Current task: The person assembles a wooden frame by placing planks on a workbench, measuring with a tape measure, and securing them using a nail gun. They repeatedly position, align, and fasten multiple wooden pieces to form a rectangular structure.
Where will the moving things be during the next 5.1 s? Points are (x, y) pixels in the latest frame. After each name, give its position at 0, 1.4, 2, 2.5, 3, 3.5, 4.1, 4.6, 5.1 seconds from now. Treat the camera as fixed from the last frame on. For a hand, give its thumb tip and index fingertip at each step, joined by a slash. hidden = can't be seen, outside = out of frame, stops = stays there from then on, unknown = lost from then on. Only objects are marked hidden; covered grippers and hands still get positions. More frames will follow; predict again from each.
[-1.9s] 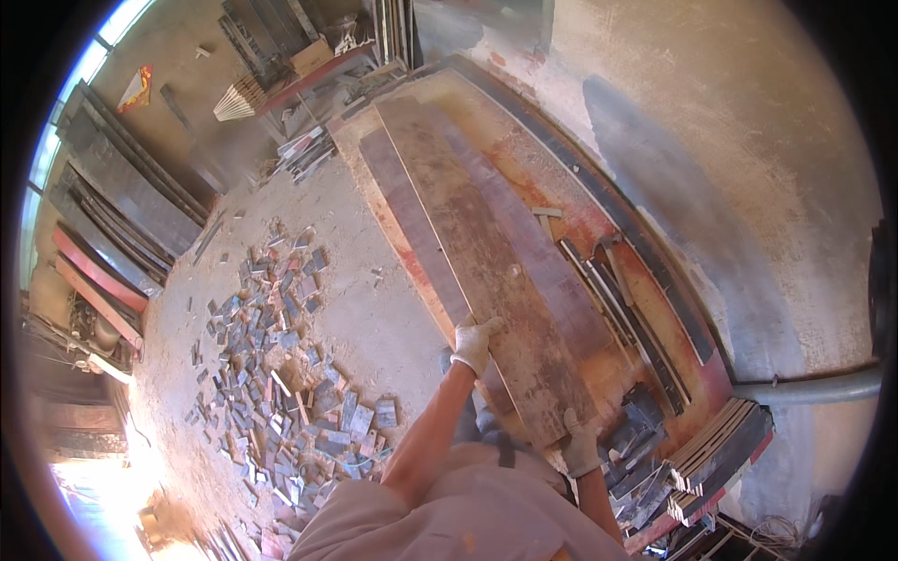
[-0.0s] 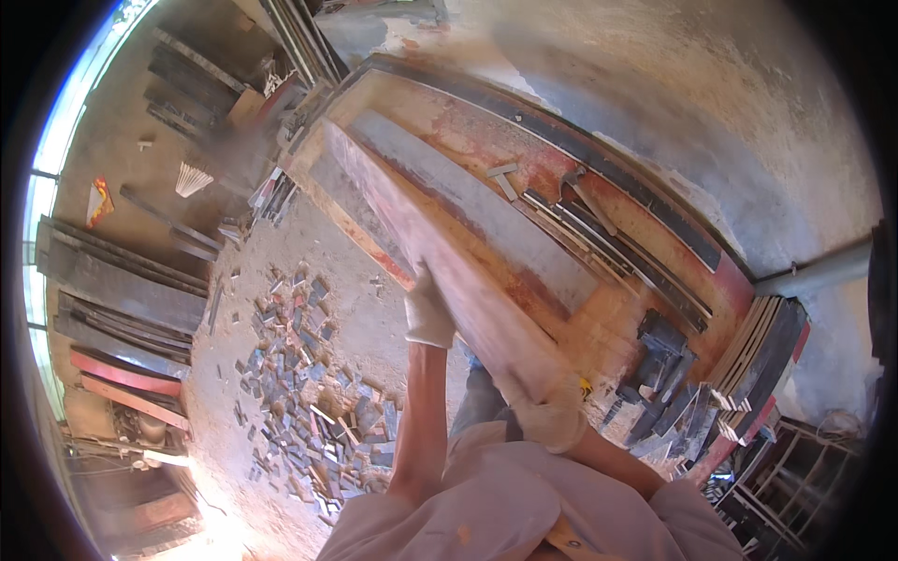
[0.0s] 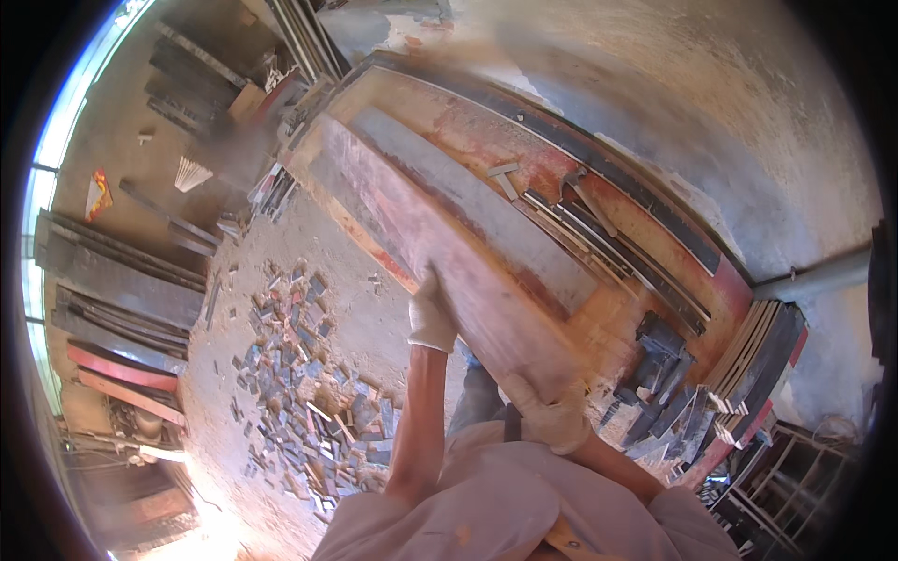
purple-brown wooden plank: (449, 269) (420, 226) (380, 226) stops
grey and brown wooden plank: (474, 208) (464, 195) (432, 190) (409, 244) (390, 248) (382, 258) (312, 257) (287, 271) (388, 244)
left hand: (423, 264)/(441, 255) (497, 327)/(483, 327) (523, 326)/(510, 323) (462, 313)/(495, 307) (398, 313)/(420, 272) (515, 345)/(428, 227) (392, 315)/(329, 269) (294, 407)/(277, 384) (256, 403)/(250, 393)
right hand: (506, 384)/(511, 365) (541, 304)/(571, 267) (535, 301)/(544, 290) (481, 354)/(490, 316) (407, 332)/(442, 254) (519, 308)/(493, 309) (422, 322)/(404, 299) (367, 184)/(367, 199) (545, 165)/(521, 152)

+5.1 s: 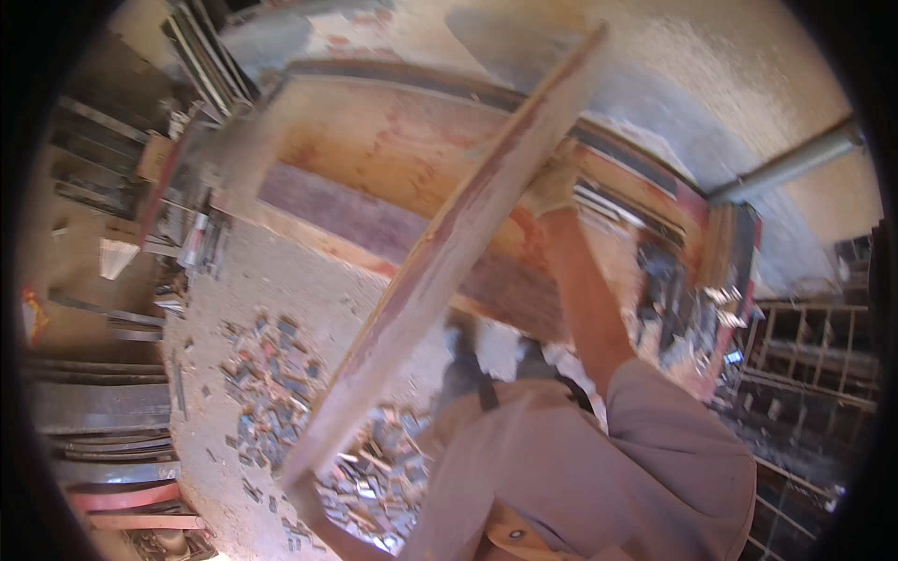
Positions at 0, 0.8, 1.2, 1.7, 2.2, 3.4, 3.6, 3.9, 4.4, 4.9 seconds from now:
grey and brown wooden plank: (449, 245) (452, 282) (460, 287) (434, 273) (446, 266) (453, 261) stops
black wooden strip: hidden hidden hidden (597, 204) (597, 204) (615, 207) (605, 230) (543, 265) (501, 261) (484, 246)
left hand: (308, 476)/(294, 470) (328, 233)/(298, 233) (411, 269)/(417, 277) (384, 260)/(391, 268) (443, 235)/(423, 225) (493, 244)/(484, 241) (507, 239)/(502, 219) (520, 258)/(536, 242) (453, 248)/(458, 231) (447, 240)/(451, 223)
right hand: (563, 141)/(537, 132) (540, 355)/(539, 361) (576, 335)/(591, 346) (550, 312)/(564, 323) (591, 273)/(612, 260) (643, 215)/(644, 204) (625, 248)/(626, 236) (559, 279)/(562, 262) (559, 292)/(567, 274) (549, 282)/(556, 268)

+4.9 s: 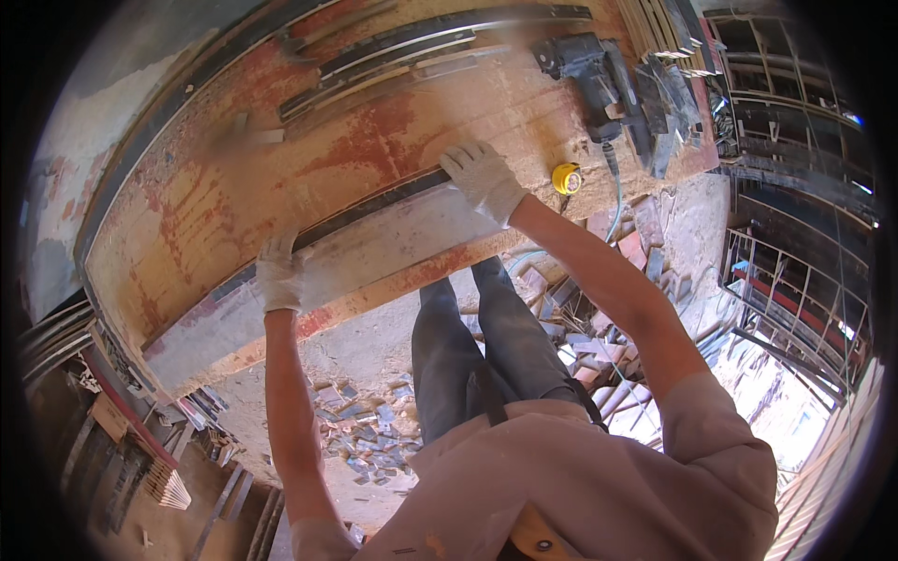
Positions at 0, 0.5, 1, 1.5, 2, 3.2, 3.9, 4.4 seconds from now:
black wooden strip: (344, 217) (336, 222) (336, 222) (336, 222) (337, 223) (334, 231) (324, 232) (326, 227)
yellow tape measure: (565, 178) (560, 171) (549, 217) (519, 245) (590, 171) (553, 146) (554, 168) (554, 184)
left hand: (308, 249)/(293, 227) (301, 251)/(289, 232) (392, 256)/(380, 227) (505, 264)/(493, 257) (432, 210)/(413, 183) (386, 213)/(375, 188) (388, 212)/(381, 188) (398, 210)/(386, 184)
right hand: (451, 182)/(443, 159) (535, 191)/(542, 154) (536, 243)/(528, 179) (511, 279)/(482, 230) (580, 176)/(586, 181) (541, 149)/(548, 151) (524, 184)/(538, 146) (577, 79)/(605, 73)

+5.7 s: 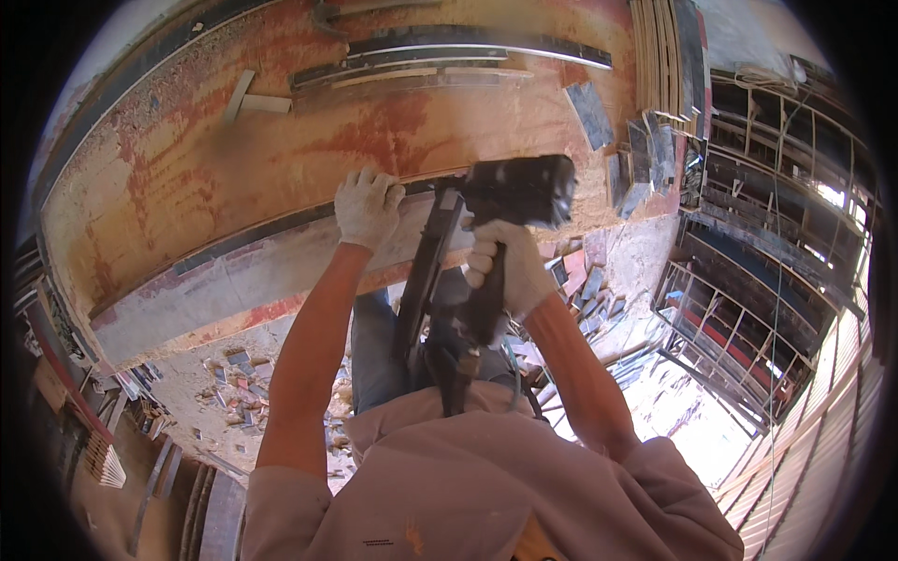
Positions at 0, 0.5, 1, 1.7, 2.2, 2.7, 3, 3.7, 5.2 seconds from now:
black wooden strip: (316, 213) (313, 209) (323, 214) (324, 207) (313, 207) (306, 213) (301, 214) (362, 198) (337, 198)
reddish-brown wooden strip: (442, 81) (442, 81) (442, 81) (442, 81) (442, 81) (442, 81) (442, 81) (442, 81) (355, 121)
black pneumatic nail gun: (484, 231) (469, 241) (440, 249) (373, 260) (323, 283) (239, 315) (224, 323) (161, 340) (329, 328)
left hand: (397, 189)/(392, 184) (271, 221)/(266, 214) (274, 221)/(268, 222) (273, 218)/(267, 220) (267, 238)/(264, 229) (227, 246)/(222, 233) (228, 247)/(223, 234) (193, 259)/(194, 248) (274, 148)/(271, 130)
right hand: (485, 232)/(478, 229) (472, 228)/(467, 222) (465, 244)/(459, 242) (398, 253)/(395, 254) (364, 262)/(363, 263) (297, 292)/(297, 298) (284, 301)/(282, 301) (221, 317)/(219, 323) (323, 337)/(343, 287)

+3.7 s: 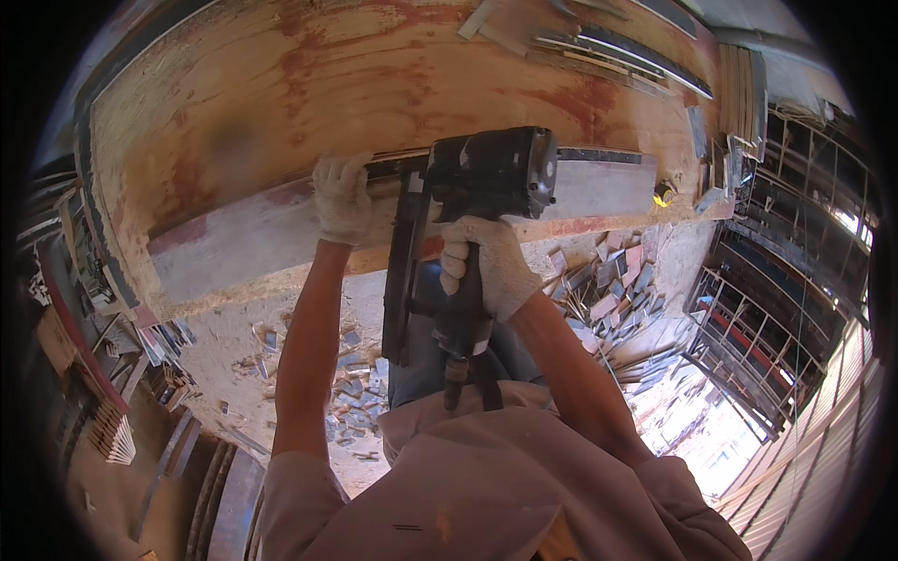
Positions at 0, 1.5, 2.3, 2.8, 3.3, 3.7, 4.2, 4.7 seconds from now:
black wooden strip: (561, 153) (530, 149) stops
reddish-brown wooden strip: (596, 70) (549, 88) (274, 195) (280, 189) (276, 193) (287, 191) (292, 188) (264, 194)
black pneumatic nail gun: (463, 213) (555, 249) (571, 224) (573, 230) (470, 234) (418, 222) (366, 220) (335, 238)
left hand: (363, 169)/(370, 155) (478, 83)/(486, 66) (274, 214)/(266, 183) (282, 205)/(281, 181) (276, 207)/(275, 182) (284, 207)/(285, 181) (295, 203)/(294, 178) (202, 232)/(200, 211)
right hand: (451, 226)/(451, 232) (545, 267)/(560, 223) (550, 247)/(554, 252) (546, 255)/(549, 259) (458, 258)/(463, 265) (405, 235)/(411, 240) (351, 239)/(344, 232) (313, 255)/(308, 248)

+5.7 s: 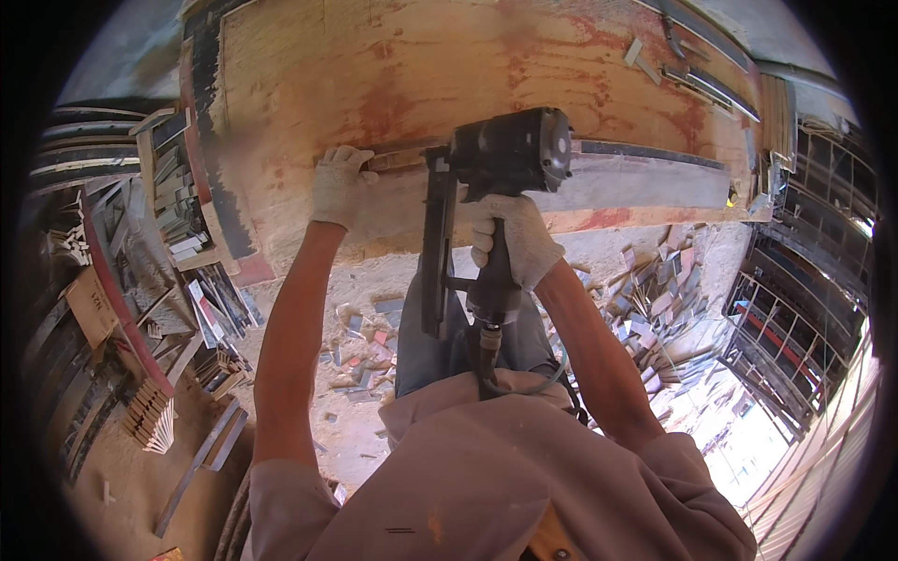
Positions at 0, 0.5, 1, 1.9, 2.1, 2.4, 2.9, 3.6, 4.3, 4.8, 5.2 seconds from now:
grey and brown wooden plank: (554, 187) (554, 187) (582, 175) (625, 197) (609, 204) (611, 208) (560, 206) (583, 180) (554, 191) (526, 185) (513, 160)
reddish-brown wooden strip: (414, 156) (406, 153) (473, 145) hidden hidden hidden hidden hidden hidden hidden hidden
black pneumatic nail gun: (491, 189) (457, 181) (682, 264) (732, 148) (719, 138) (720, 149) stops
wooden-handled claw hammer: (683, 42) (683, 42) (683, 42) (683, 42) (683, 42) (683, 42) (683, 42) (683, 42) (683, 42) (674, 46) (620, 206)
left hand: (372, 173)/(371, 152) (361, 175)/(364, 153) (433, 165)/(420, 127) (571, 196)/(592, 180) (550, 217)/(574, 180) (553, 224)/(575, 190) (606, 232)/(622, 202) (479, 221)/(486, 196) (472, 244)/(468, 210) (494, 238)/(500, 197) (469, 231)/(479, 196)
right hand: (477, 203)/(473, 201) (447, 198)/(445, 198) (660, 285)/(659, 281) (731, 158)/(735, 154) (715, 144)/(721, 140) (710, 161)/(723, 154) (715, 203)/(709, 212) (717, 180)/(714, 182) (685, 72)/(686, 66) (676, 50)/(678, 45) (609, 223)/(610, 204)

